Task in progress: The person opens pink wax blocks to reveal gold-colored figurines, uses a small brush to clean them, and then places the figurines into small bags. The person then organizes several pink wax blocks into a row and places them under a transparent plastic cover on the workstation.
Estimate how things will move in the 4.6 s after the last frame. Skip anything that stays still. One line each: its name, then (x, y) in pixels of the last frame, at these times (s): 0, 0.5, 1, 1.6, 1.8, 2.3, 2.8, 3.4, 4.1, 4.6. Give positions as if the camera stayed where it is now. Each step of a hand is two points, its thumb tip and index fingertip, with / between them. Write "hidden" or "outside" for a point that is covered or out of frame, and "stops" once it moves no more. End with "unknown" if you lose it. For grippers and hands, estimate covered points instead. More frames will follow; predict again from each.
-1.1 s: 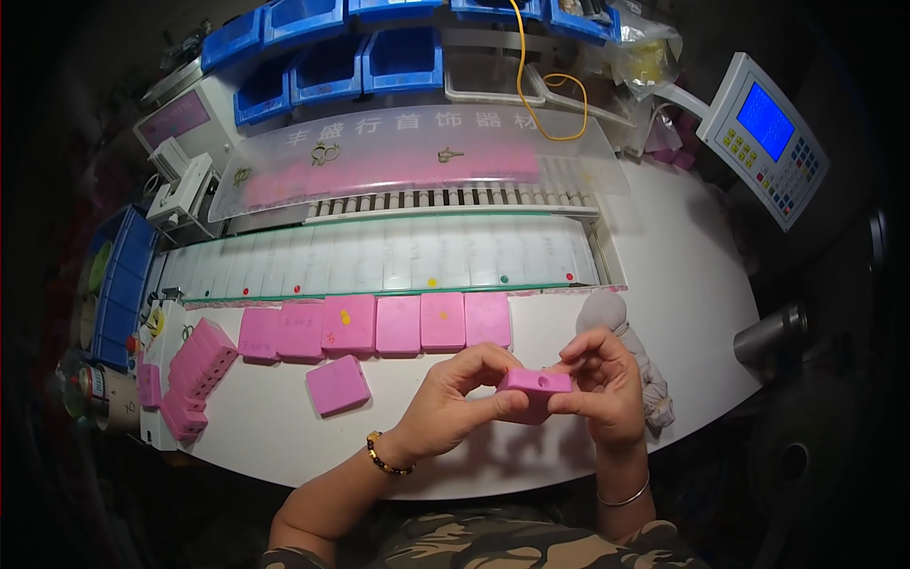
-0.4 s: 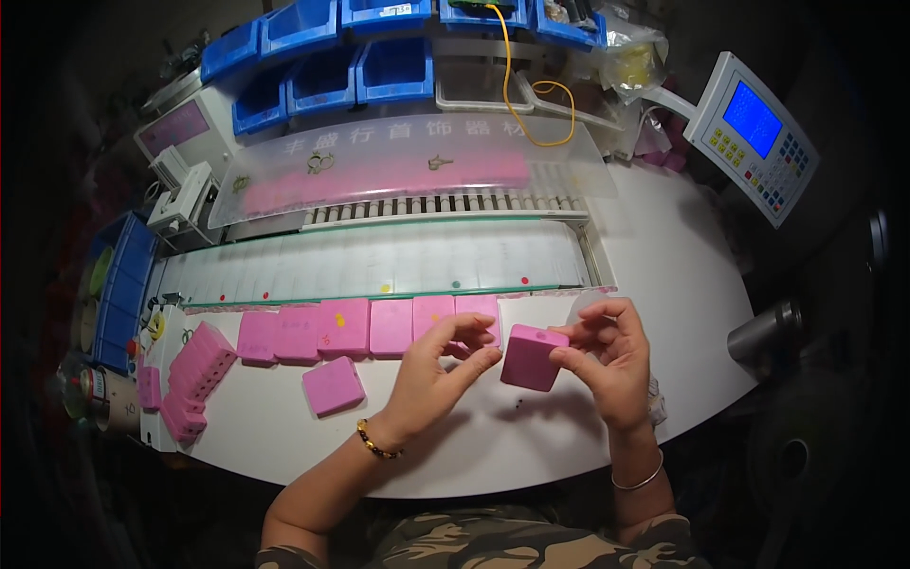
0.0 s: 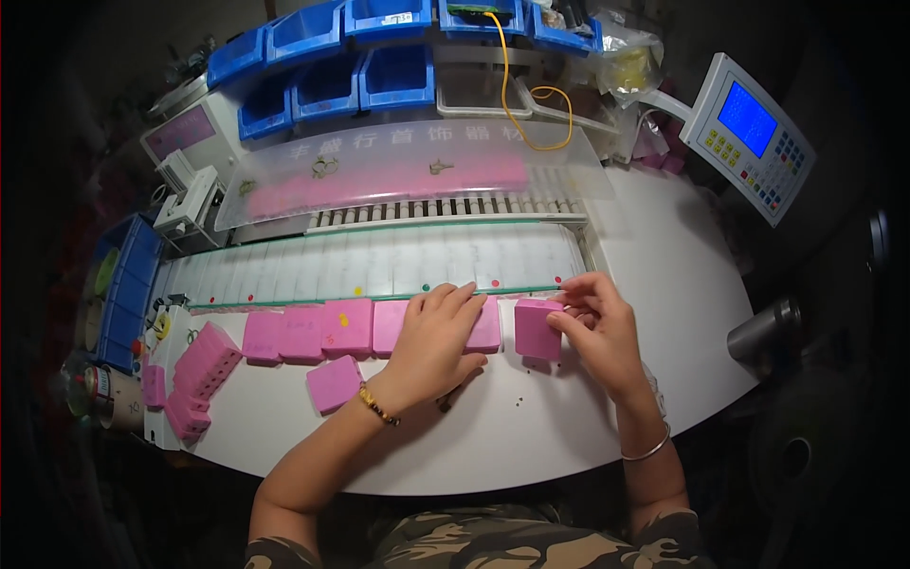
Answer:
pink mold block with figurine: (479, 324) (518, 374) (500, 414) (495, 414) (501, 417) (496, 404) (487, 393) (500, 400) (473, 394) (471, 397)
left hand: (479, 358)/(483, 297) (511, 402)/(537, 324) (509, 451)/(511, 350) (500, 451)/(493, 383) (503, 453)/(493, 384) (501, 436)/(479, 378) (505, 433)/(464, 369) (520, 445)/(479, 383) (438, 331)/(470, 344) (462, 338)/(476, 365)
right hand: (555, 315)/(570, 287) (527, 369)/(508, 328) (492, 448)/(501, 375) (498, 447)/(507, 376) (500, 449)/(510, 381) (518, 411)/(517, 358) (521, 388)/(525, 345) (520, 379)/(505, 349) (473, 407)/(487, 354) (483, 384)/(488, 361)

